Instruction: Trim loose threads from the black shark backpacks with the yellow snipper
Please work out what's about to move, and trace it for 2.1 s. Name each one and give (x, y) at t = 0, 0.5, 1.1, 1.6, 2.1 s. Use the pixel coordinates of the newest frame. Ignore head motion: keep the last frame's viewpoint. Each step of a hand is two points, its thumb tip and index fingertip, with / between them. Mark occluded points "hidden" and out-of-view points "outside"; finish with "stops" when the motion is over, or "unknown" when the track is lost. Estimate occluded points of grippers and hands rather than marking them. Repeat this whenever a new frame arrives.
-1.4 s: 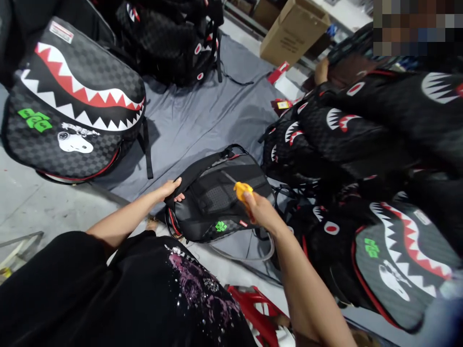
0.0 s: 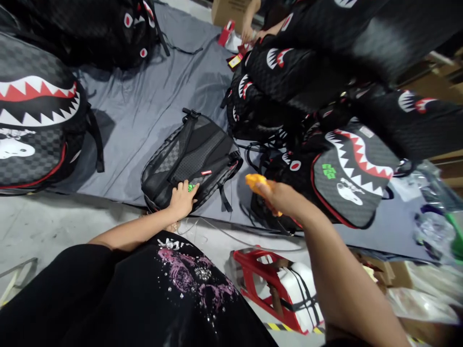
yellow snipper tool: (257, 183) (221, 228) (183, 208) (196, 221) (199, 221)
left hand: (196, 199)/(199, 185) (153, 159)/(154, 159) (159, 160)/(167, 169) (154, 159)/(169, 169) (156, 157)/(174, 170)
right hand: (255, 182)/(257, 192) (224, 230)/(223, 232) (181, 213)/(185, 212) (192, 224)/(194, 227) (194, 225)/(196, 228)

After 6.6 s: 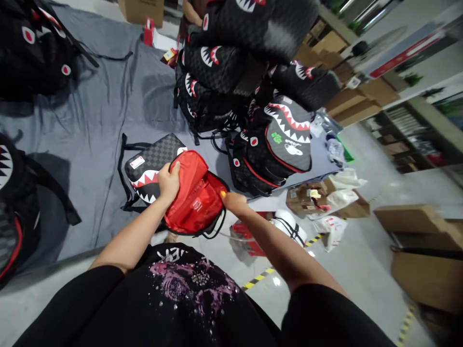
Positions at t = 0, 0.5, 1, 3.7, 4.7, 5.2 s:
yellow snipper tool: hidden hidden (202, 212) (220, 204) (217, 183) (203, 190)
left hand: (176, 164)/(173, 176) (183, 165)/(177, 177) (194, 166)/(188, 177) (211, 166)/(201, 170) (179, 232)/(179, 228) (179, 207)/(178, 192)

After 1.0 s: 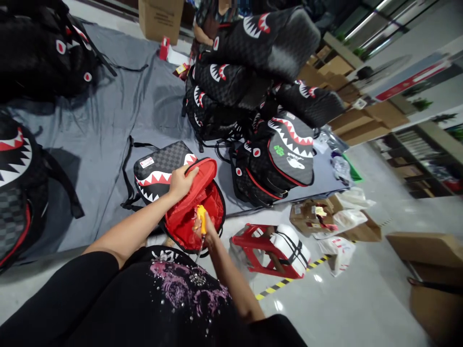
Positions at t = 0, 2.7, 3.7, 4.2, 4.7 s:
yellow snipper tool: (202, 216) (220, 209) (218, 187) (204, 193) (194, 198)
black shark backpack: (179, 191) (170, 184) (172, 182) (172, 185) (180, 186)
left hand: (197, 168)/(190, 178) (213, 169)/(204, 173) (177, 233)/(178, 230) (179, 206)/(180, 192) (179, 181)/(187, 175)
right hand: (205, 211)/(198, 219) (215, 211)/(220, 218) (193, 189)/(205, 192) (196, 191)/(206, 191) (194, 200)/(197, 199)

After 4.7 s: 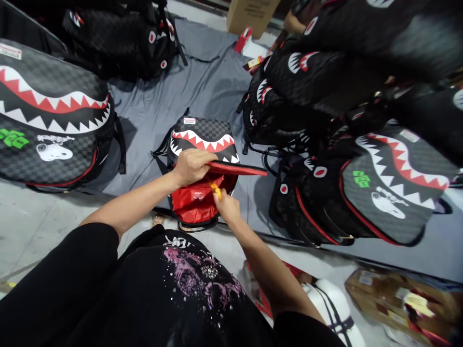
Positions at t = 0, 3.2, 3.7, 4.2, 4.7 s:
yellow snipper tool: (216, 191) hidden hidden (254, 191) (239, 159)
black shark backpack: (204, 169) hidden hidden hidden (401, 156)
black shark backpack: (54, 120) (64, 135) (109, 144) (152, 153) (192, 161)
left hand: (205, 163)/(215, 161) (115, 162)/(81, 146) unknown

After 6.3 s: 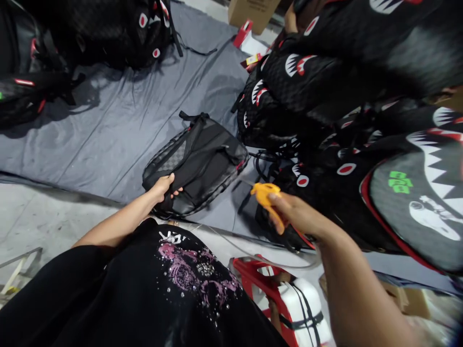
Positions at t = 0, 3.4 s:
yellow snipper tool: (266, 195) (180, 229)
left hand: (175, 175)/(181, 180) (183, 202)/(200, 188)
right hand: (263, 192)/(269, 211) (178, 233)/(180, 233)

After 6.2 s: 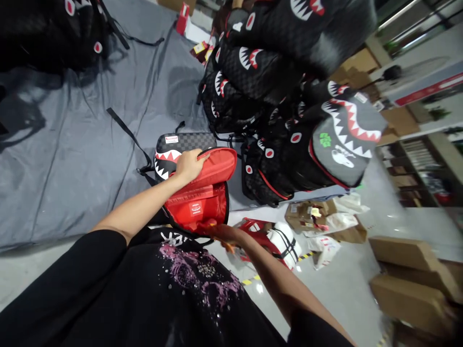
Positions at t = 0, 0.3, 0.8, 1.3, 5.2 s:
yellow snipper tool: (223, 239) (217, 207) (203, 211) (248, 216) (381, 187)
black shark backpack: (194, 181) (199, 180) (202, 180) (202, 181) (406, 139)
left hand: (207, 154)/(203, 161) (217, 157)/(211, 164) (223, 157)/(217, 160) (222, 163)/(217, 166) (379, 133)/(376, 114)
right hand: (210, 227)/(214, 233) (219, 202)/(208, 210) (205, 209)/(202, 221) (246, 215)/(243, 222) (384, 173)/(383, 175)

